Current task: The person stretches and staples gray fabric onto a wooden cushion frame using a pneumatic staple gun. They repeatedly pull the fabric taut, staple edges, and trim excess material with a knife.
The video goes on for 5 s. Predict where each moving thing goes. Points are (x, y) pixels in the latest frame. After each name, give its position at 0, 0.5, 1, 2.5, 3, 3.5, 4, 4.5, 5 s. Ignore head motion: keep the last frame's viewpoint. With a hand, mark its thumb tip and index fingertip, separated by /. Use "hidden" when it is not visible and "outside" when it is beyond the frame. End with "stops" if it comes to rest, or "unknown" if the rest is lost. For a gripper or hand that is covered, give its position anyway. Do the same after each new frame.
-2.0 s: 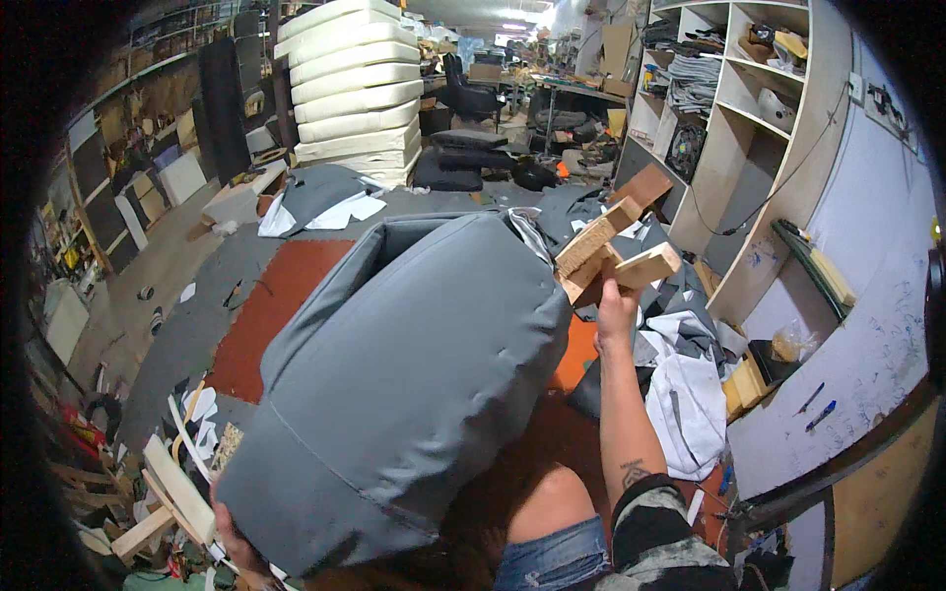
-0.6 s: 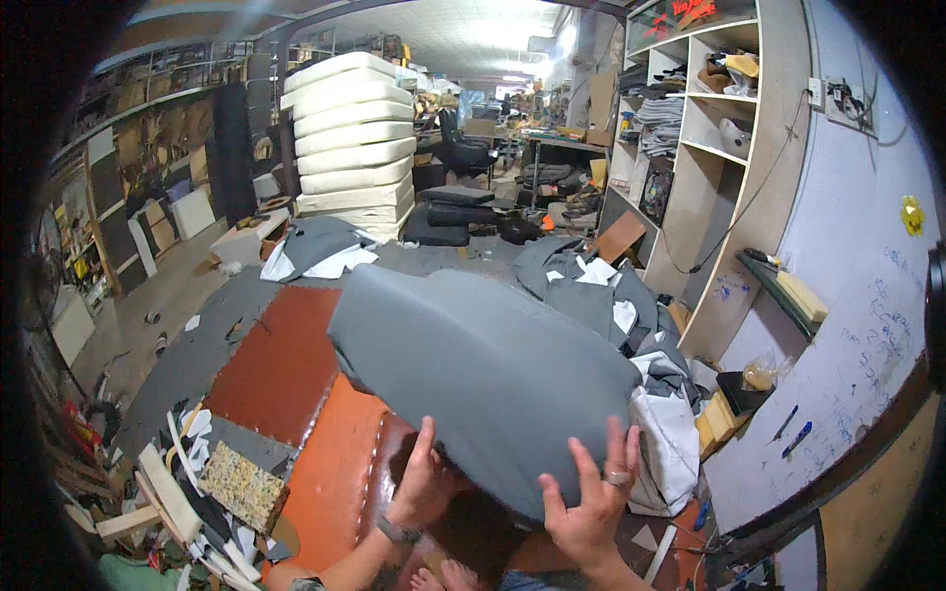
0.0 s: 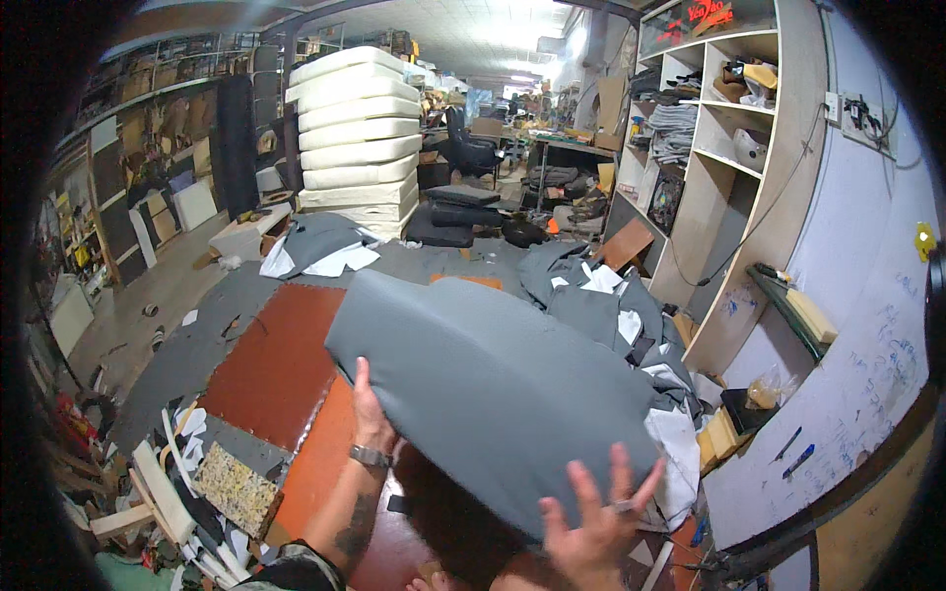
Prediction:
wooden cushion frame with gray fabric cover: (495, 399) (555, 358) (565, 351) (558, 342) (557, 338) (552, 370) (553, 340) (565, 358) (562, 355)
left hand: (362, 357)/(395, 352) (489, 373)/(487, 391) (543, 363)/(536, 327) (510, 412)/(510, 406) (529, 377)/(510, 365) (517, 421)/(501, 401) (538, 369)/(527, 361) (528, 313)/(550, 339) (541, 322)/(556, 337)
right hand: (560, 498)/(584, 468) (647, 354)/(662, 322) (607, 344)/(589, 319) (579, 374)/(579, 359) (566, 387)/(567, 385) (591, 579)/(608, 560) outside (566, 427)/(574, 407) (555, 377)/(569, 360)

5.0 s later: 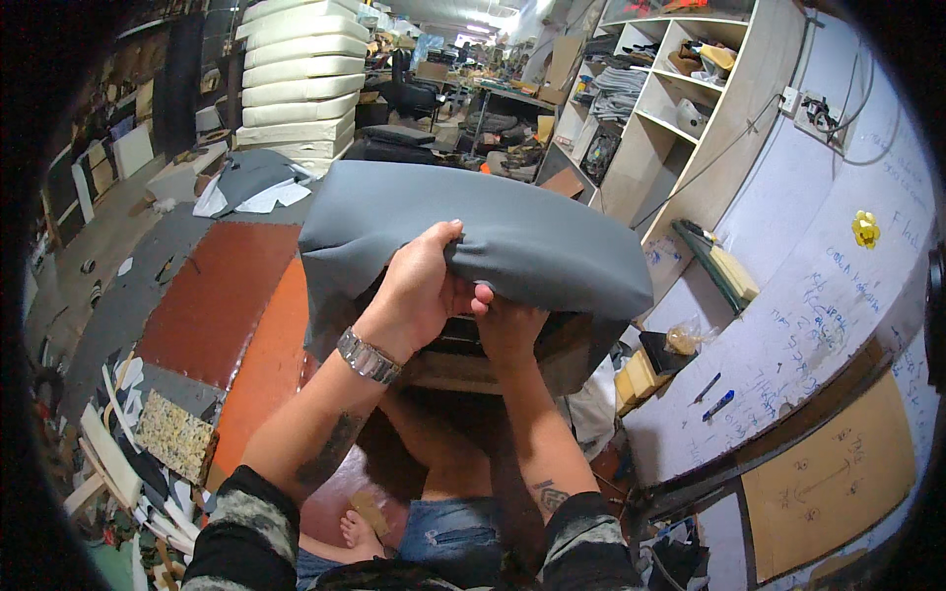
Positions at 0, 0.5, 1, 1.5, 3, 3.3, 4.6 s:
wooden cushion frame with gray fabric cover: (476, 263) (477, 263) (478, 270) (479, 273) (448, 357) (454, 313) (477, 270)
yellow pneumatic staple gun: hidden hidden hidden hidden hidden outside (499, 366)
left hand: (457, 226)/(470, 243) (450, 300)/(456, 332) (459, 281)/(467, 249) (478, 290)/(461, 262) unknown
right hand: (470, 288)/(484, 272) (507, 350)/(511, 328) (517, 287)/(501, 261) (494, 300)/(503, 263) (501, 361)/(515, 342) (508, 526)/(523, 515) (464, 370)/(472, 368)

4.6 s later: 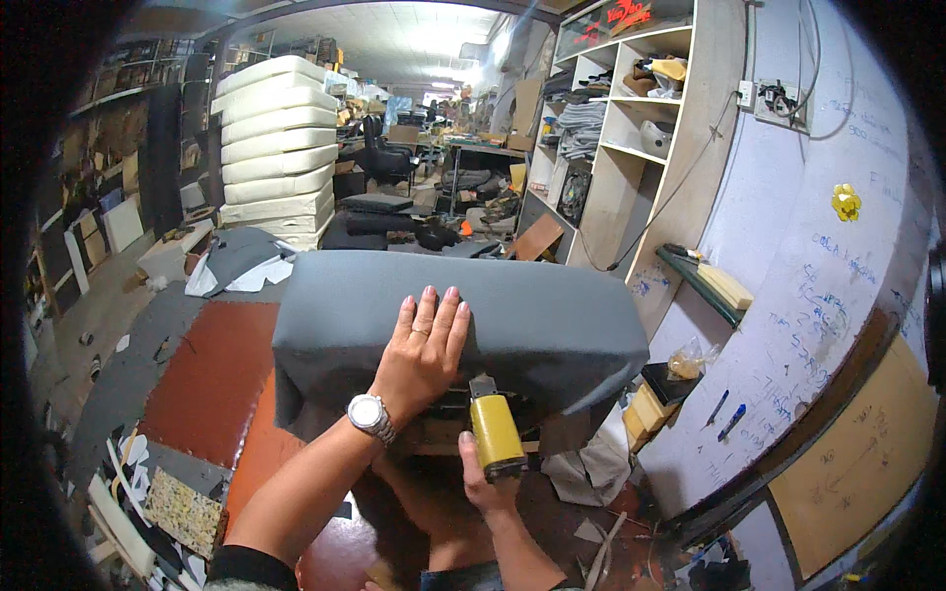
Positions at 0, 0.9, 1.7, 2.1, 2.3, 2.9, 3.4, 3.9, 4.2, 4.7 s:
wooden cushion frame with gray fabric cover: (461, 337) (458, 324) (452, 333) (453, 340) (458, 338) (468, 336) (461, 350) (475, 362) (473, 361) (473, 347)
yellow pneumatic staple gun: (495, 431) (499, 387) (487, 427) (463, 459) (445, 445) (374, 435) (617, 440) (637, 445) (640, 436) (620, 410)
left hand: (457, 365)/(459, 305) (359, 314)/(391, 322) (394, 381)/(385, 369) (394, 393)/(389, 386) (396, 398)/(393, 396) (405, 425)/(408, 423) (372, 404)/(375, 410) (395, 441)/(429, 428) (539, 374)/(563, 379) (552, 379)/(564, 383)
right hand: (460, 439)/(468, 436) (467, 398)/(473, 402) (446, 427)/(456, 411) (419, 448)/(425, 446) (407, 438)/(420, 431) (359, 443)/(380, 415) (581, 441)/(583, 436) (608, 445)/(612, 436) (612, 438)/(613, 430) (599, 418)/(601, 421)

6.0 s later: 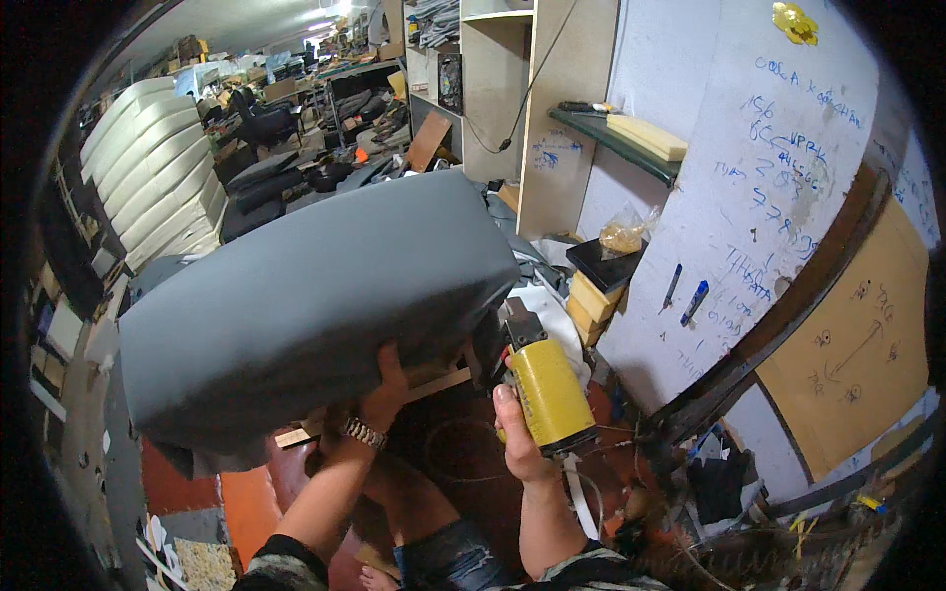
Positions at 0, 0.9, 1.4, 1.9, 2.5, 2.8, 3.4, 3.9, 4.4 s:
wooden cushion frame with gray fabric cover: (325, 318) (315, 312) (319, 313) (319, 313) (303, 308) (309, 308) (307, 300) (305, 306) (320, 374)
yellow pneumatic staple gun: (547, 390) (520, 331) (548, 385) (496, 363) (512, 388) (466, 399) (408, 385) (412, 403) hidden
left hand: (390, 349)/(374, 336) (439, 312)/(436, 309) (432, 321)/(413, 314) (450, 353)/(437, 320) (307, 342)/(337, 324) (323, 342)/(314, 332) (325, 339)/(321, 331) (342, 355)/(340, 350) (278, 526)/(288, 501)
right hand: (495, 395)/(504, 376) (485, 348)/(487, 342) (495, 380)/(503, 364) (463, 379)/(467, 371) (466, 408)/(472, 384) (422, 415)/(428, 391) (369, 387)/(379, 379) (384, 427)/(396, 406) (586, 396)/(580, 383)

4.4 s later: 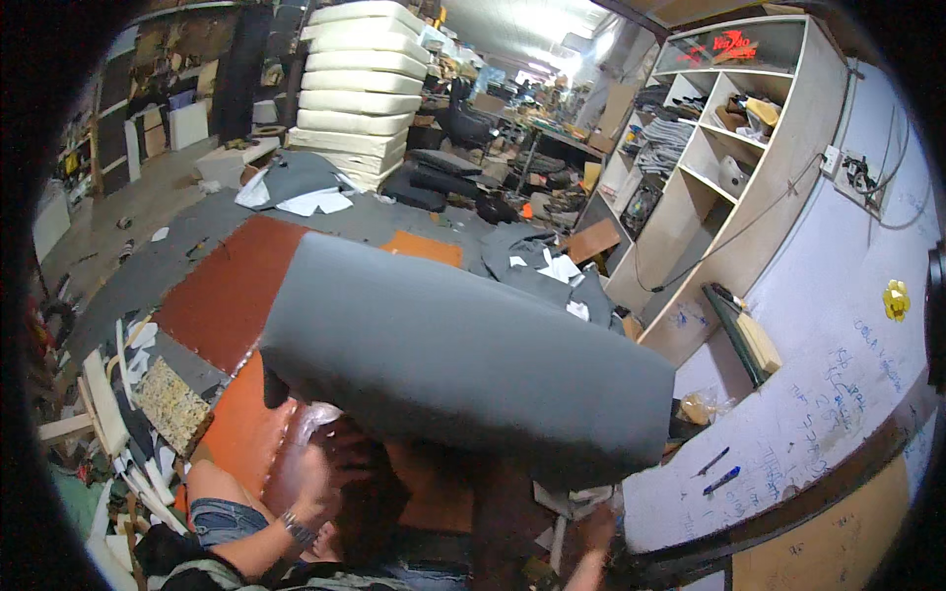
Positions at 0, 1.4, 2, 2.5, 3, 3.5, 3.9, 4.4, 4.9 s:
wooden cushion frame with gray fabric cover: (466, 362) (412, 321) (412, 356) (415, 359) (352, 337) (315, 311) (322, 333) (332, 342) (383, 365)
left hand: (328, 441)/(346, 429) (329, 311)/(316, 297) (194, 551)/(188, 559) (203, 548)/(193, 557) (206, 551)/(195, 558) (202, 550)/(193, 555) (197, 546)/(191, 552) (193, 538)/(189, 546) (205, 482)/(200, 481)
right hand: (604, 507)/(602, 497) (397, 438)/(408, 413) (554, 385)/(531, 399) (558, 337)/(556, 343) (409, 247)/(436, 218) (264, 294)/(251, 265) (216, 343)/(207, 322) (335, 366)/(342, 355) (510, 444)/(541, 432)

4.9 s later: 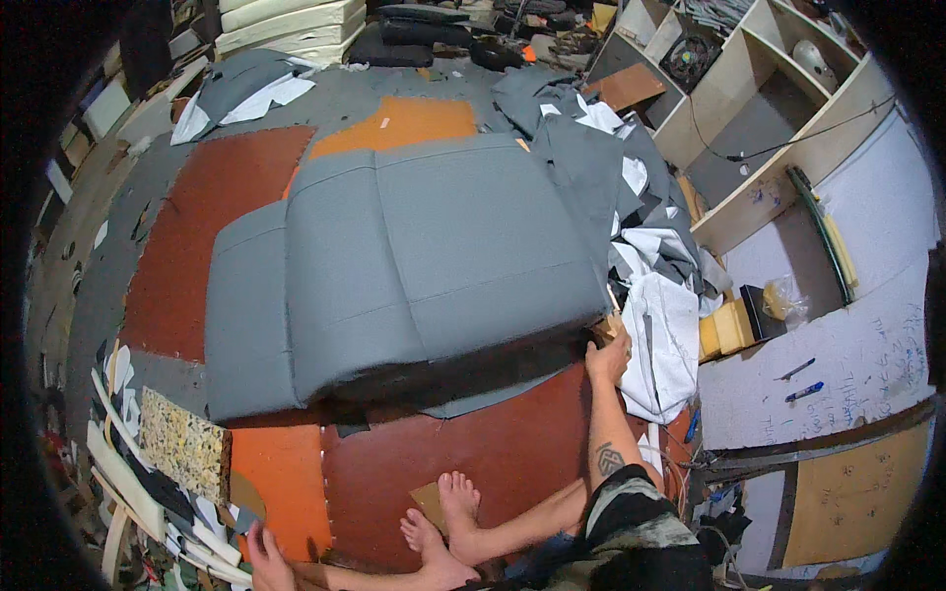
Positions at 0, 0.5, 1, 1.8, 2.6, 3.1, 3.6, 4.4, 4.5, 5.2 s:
wooden cushion frame with gray fabric cover: (414, 273) (399, 277) (389, 293) (250, 163) (297, 411) (332, 445) (304, 451) (389, 486) (369, 408) (328, 475)
left hand: (264, 534)/(256, 526) (371, 518)/(371, 514) (365, 518)/(368, 511) (281, 484)/(156, 399) outside/(155, 584) outside outside outside outside outside/(152, 585)
right hand: (592, 345)/(625, 328) (597, 340)/(622, 314) (572, 405)/(581, 418) (214, 258)/(212, 325) (609, 261)/(557, 230) (576, 348)/(544, 332) (570, 449)/(538, 396) (725, 356)/(696, 334) (706, 344)/(687, 325) (590, 310)/(580, 332)

